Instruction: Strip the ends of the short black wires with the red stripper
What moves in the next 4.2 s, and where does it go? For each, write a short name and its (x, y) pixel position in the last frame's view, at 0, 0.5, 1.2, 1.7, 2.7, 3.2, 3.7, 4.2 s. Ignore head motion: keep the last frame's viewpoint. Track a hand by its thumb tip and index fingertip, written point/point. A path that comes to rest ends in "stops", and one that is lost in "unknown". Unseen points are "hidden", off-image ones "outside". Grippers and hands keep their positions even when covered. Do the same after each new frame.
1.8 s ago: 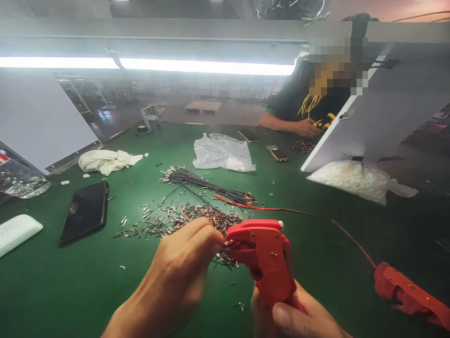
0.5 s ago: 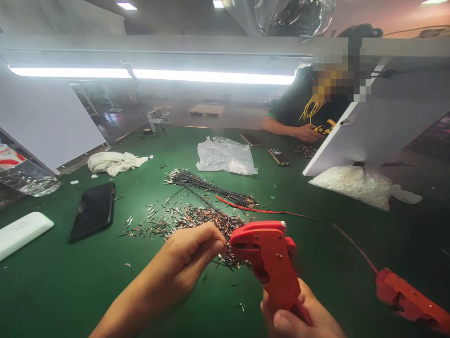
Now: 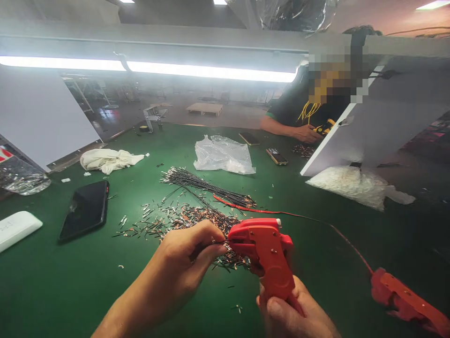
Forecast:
red wire stripper: (271, 258) (302, 228) (273, 243) (263, 252) (296, 223) (293, 239) (277, 231) (280, 245)
short black wire: (219, 242) (235, 256) (256, 274) (258, 272) (263, 268) (262, 285) (261, 281) hidden
left hand: (221, 244)/(222, 255) (226, 254)/(225, 276) (242, 272)/(252, 281) (247, 290)/(258, 303) (250, 273)/(259, 274) (252, 275)/(259, 270) (240, 273)/(254, 257) (220, 243)/(227, 235)
right hand: (273, 307)/(276, 322) (277, 254)/(271, 242) (254, 278)/(256, 272) (261, 279)/(256, 271) (277, 251)/(274, 237) (275, 298)/(260, 248) (285, 309)/(255, 254) (298, 334)/(268, 286)

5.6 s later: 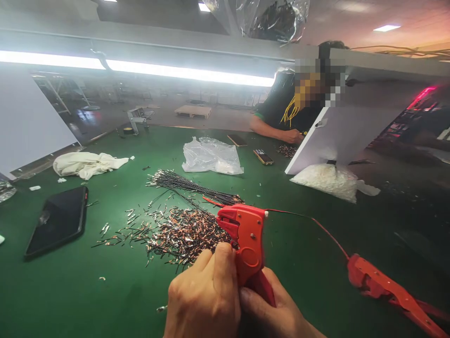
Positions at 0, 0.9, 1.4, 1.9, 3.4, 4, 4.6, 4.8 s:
red wire stripper: (248, 247) (266, 230) (261, 237) (262, 248) (255, 263) (255, 254) (266, 236) (269, 230)
short black wire: hidden hidden hidden hidden hidden (209, 239) (226, 254) (231, 259)
left hand: (227, 258)/(234, 265) (205, 248)/(220, 241) (232, 289)/(248, 253) (190, 230)/(202, 227) (198, 239)/(207, 264) (198, 233)/(207, 239) (199, 239)/(208, 252) (203, 240)/(210, 252)
right hand: (239, 294)/(230, 293) (264, 264)/(241, 262) (262, 304)/(244, 284) (273, 318)/(243, 293) (259, 322)/(244, 304) (261, 313)/(260, 328) (262, 275)/(244, 271) (260, 269)/(247, 263)

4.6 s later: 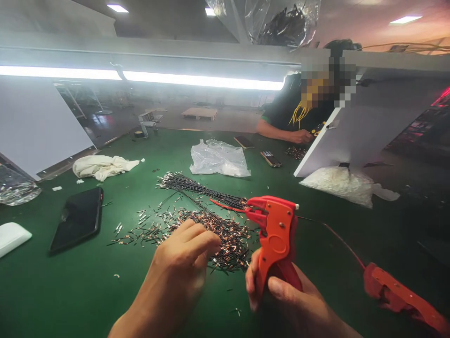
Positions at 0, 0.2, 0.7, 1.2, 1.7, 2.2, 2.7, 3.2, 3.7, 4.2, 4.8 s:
red wire stripper: (276, 240) (278, 234) (278, 233) (274, 238) (257, 247) (249, 245) (264, 230) (269, 244) (264, 249) (266, 237) (273, 239)
short black wire: (235, 257) (240, 262) (252, 273) (254, 273) hidden hidden hidden (248, 213) (239, 228) (259, 271) hidden
left hand: (209, 241)/(218, 254) (212, 242)/(220, 255) (237, 267)/(241, 285) (245, 280)/(253, 298) (230, 290)/(254, 294) (224, 293)/(253, 283) (234, 225)/(243, 233) (229, 215)/(234, 220) (225, 240)/(234, 235) (245, 291)/(254, 260) (219, 250)/(224, 261)
right hand: (272, 280)/(254, 275) (270, 274)/(256, 267) (259, 271)/(259, 263) (260, 265)/(254, 258) (259, 275)/(254, 265) (256, 265)/(252, 255) (254, 257)/(252, 252) (281, 308)/(256, 285) (275, 312)/(250, 291) (270, 304)/(261, 288) (276, 316)/(253, 269)

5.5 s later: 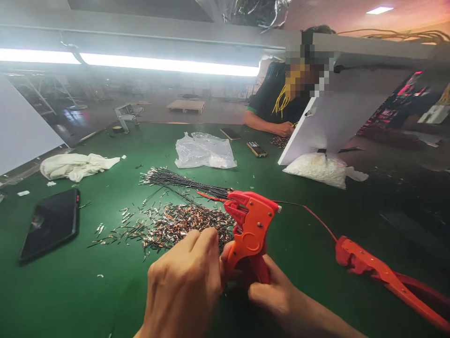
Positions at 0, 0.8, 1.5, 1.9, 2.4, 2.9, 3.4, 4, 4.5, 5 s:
red wire stripper: (250, 235) (242, 238) (239, 237) (248, 233) (245, 231) (252, 238) (246, 248) (242, 258) (241, 251) (245, 242)
left hand: (213, 242)/(218, 240) (217, 251)/(224, 266) (213, 247)/(220, 260) (194, 237)/(206, 238) (219, 277)/(228, 244) (185, 231)/(193, 227) (176, 229)/(188, 234) (182, 231)/(191, 241) (183, 231)/(192, 238) (188, 235)/(195, 239)
right hand: (251, 302)/(229, 277) (232, 286)/(229, 289) (230, 264)/(229, 286) (250, 272)/(230, 274) (250, 287)/(249, 282) (270, 306)/(235, 283) (258, 308)/(233, 293) (250, 320)/(232, 300) (248, 311)/(243, 307) (249, 284)/(249, 292)

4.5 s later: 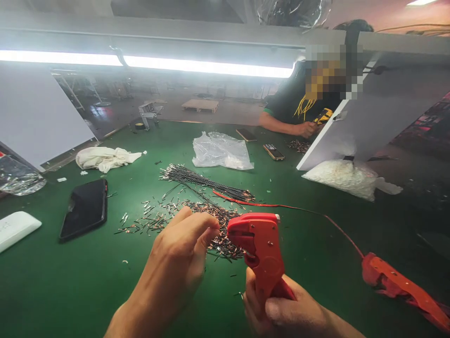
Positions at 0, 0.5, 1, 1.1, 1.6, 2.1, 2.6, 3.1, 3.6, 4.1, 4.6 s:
red wire stripper: (263, 253) (267, 245) (284, 222) (286, 220) (276, 231) (279, 230) (278, 235) (269, 238) (254, 237) (271, 216) (270, 224)
short black wire: hidden hidden (242, 253) (248, 255) (252, 262) (259, 266) (261, 268) (263, 270) (259, 267) (255, 265) (254, 256)
left hand: (208, 227)/(217, 235) (211, 232)/(218, 237) (215, 244)/(225, 258) (220, 250)/(229, 264) (227, 251)/(235, 269) (242, 264)/(244, 285) (242, 268)/(244, 289) (246, 285)/(249, 309) (228, 296)/(250, 315) (235, 251)/(238, 265) (238, 249)/(244, 260)
right hand: (274, 315)/(265, 310) (272, 288)/(271, 296) (269, 252)/(263, 242) (269, 254)/(265, 242) (260, 268)/(259, 261) (263, 259)/(262, 254) (267, 264)/(269, 263) (272, 272)/(268, 264) (267, 265)/(266, 257) (267, 243)/(264, 237) (262, 253)/(263, 253)

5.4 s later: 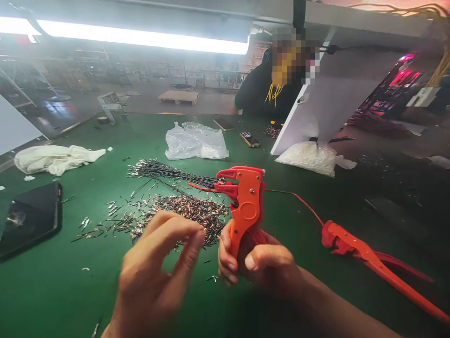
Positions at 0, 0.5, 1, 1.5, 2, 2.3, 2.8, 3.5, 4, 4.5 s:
red wire stripper: (245, 207) (254, 205) (239, 223) (237, 220) (251, 208) (239, 213) (249, 209) (237, 225) (232, 230) (228, 229)
short black wire: (224, 238) (226, 236) (197, 216) (219, 241) (241, 265) (242, 272) hidden hidden hidden hidden
left hand: (198, 235)/(207, 240) (214, 242)/(221, 253) (184, 226)/(191, 226) (197, 245)/(204, 251) (231, 270)/(238, 283) (248, 284)/(234, 301) (221, 263)/(211, 283) (211, 225)/(202, 254) (219, 231)/(213, 253) (217, 231)/(210, 253)
right hand: (253, 271)/(233, 247) (252, 266)/(233, 235) (246, 282)/(225, 260) (249, 281)/(223, 262) (246, 263)/(228, 235) (248, 279)/(220, 243) (249, 271)/(223, 230) (230, 283)/(210, 254) (216, 274)/(210, 272) (220, 261)/(224, 277)

